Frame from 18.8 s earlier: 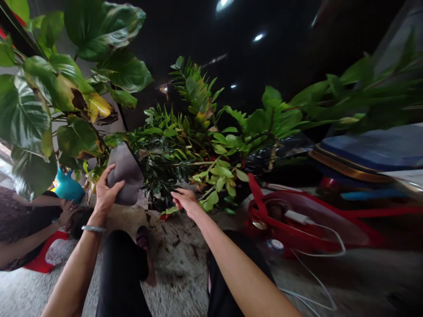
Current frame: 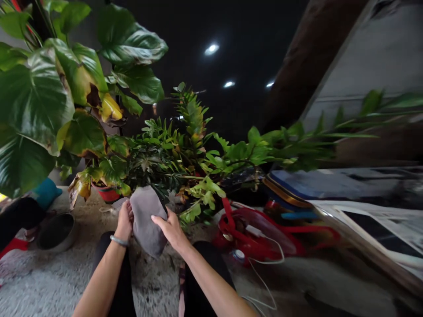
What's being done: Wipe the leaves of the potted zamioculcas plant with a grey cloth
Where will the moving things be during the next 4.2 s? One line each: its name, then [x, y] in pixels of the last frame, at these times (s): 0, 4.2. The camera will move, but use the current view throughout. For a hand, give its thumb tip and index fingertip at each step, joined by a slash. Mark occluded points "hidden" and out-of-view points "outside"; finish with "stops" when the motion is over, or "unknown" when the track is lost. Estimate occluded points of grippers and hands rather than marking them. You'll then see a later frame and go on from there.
grey cloth: [149, 220] [136, 216]
left hand: [133, 197]/[136, 200] [139, 208]/[136, 196]
right hand: [153, 217]/[152, 212] [169, 199]/[171, 200]

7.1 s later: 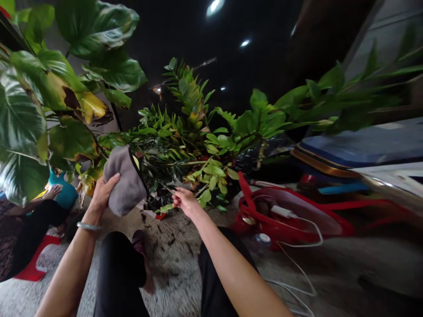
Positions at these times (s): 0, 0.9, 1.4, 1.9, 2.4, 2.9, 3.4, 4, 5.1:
grey cloth: [138, 187] [144, 231] [151, 223] [160, 215] [157, 207] [155, 200] [149, 198] [138, 222] [161, 214]

